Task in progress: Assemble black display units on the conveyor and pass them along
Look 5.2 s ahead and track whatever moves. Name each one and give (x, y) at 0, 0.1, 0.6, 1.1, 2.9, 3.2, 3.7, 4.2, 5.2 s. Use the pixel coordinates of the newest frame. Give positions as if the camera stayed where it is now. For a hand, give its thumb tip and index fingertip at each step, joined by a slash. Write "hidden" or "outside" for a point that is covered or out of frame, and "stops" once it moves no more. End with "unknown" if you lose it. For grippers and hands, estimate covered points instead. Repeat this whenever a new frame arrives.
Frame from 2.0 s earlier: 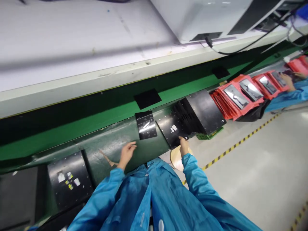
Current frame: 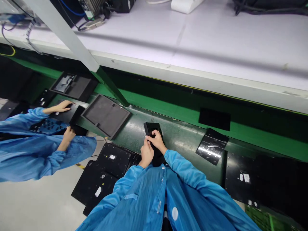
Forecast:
black cover plate with yellow and white stickers: (151, 142) (152, 142) (146, 137) (136, 133) stops
black slotted fixture base: (157, 142) (158, 142) (170, 145) (180, 149) stops
glossy black display panel: (215, 119) (215, 119) (215, 119) (215, 119) (171, 149) (171, 150) (172, 147) (171, 147) (170, 152)
left hand: (149, 142)/(147, 138) (149, 142)/(148, 138) (134, 134)/(135, 134) (171, 132)/(171, 129) unknown
right hand: (147, 136)/(153, 136) (148, 136)/(153, 136) (171, 137)/(173, 138) (190, 144)/(191, 146) (183, 143)/(185, 144) (184, 145)/(185, 144) (185, 152)/(186, 150) (181, 167)/(186, 166) (181, 169)/(185, 170)

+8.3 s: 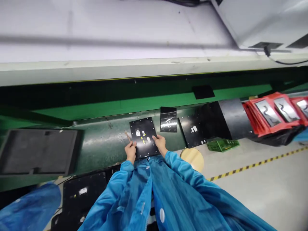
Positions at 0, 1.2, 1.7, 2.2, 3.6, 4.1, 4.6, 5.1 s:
black cover plate with yellow and white stickers: (144, 137) (190, 133) (192, 130) stops
black cover plate with white label: hidden hidden hidden (71, 197) (89, 209) (102, 153) (104, 152) (116, 147)
black fixture with white label and yellow dot: hidden hidden hidden hidden (116, 189) (118, 147) (116, 150) (109, 150)
right hand: (152, 135)/(152, 137) (198, 127)/(200, 130) (156, 134)/(156, 134) (88, 184)/(86, 182) (66, 191)/(87, 175) (96, 134)/(101, 129) (112, 149)/(119, 146) (125, 145)/(128, 145)

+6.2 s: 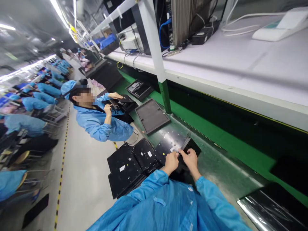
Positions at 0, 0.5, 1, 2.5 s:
glossy black display panel: (291, 172) (291, 172) (291, 172) (269, 158)
black cover plate with white label: (185, 158) (177, 150) (175, 146) (178, 145)
black slotted fixture base: (191, 159) (199, 169) (212, 176) (217, 176)
left hand: (179, 153)/(180, 157) (165, 143)/(167, 146) (167, 141)/(168, 140) (211, 148)/(209, 145)
right hand: (181, 148)/(188, 152) (204, 162)/(204, 163) (224, 172)/(221, 174) (288, 160)/(294, 163)

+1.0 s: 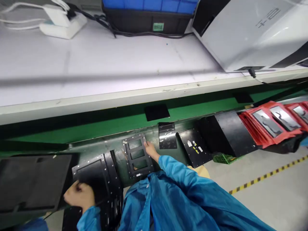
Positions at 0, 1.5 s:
glossy black display panel: (157, 112) (145, 113)
left hand: (83, 181)/(84, 178) (121, 140)/(120, 138)
right hand: (141, 143)/(142, 144) (149, 108)/(152, 107)

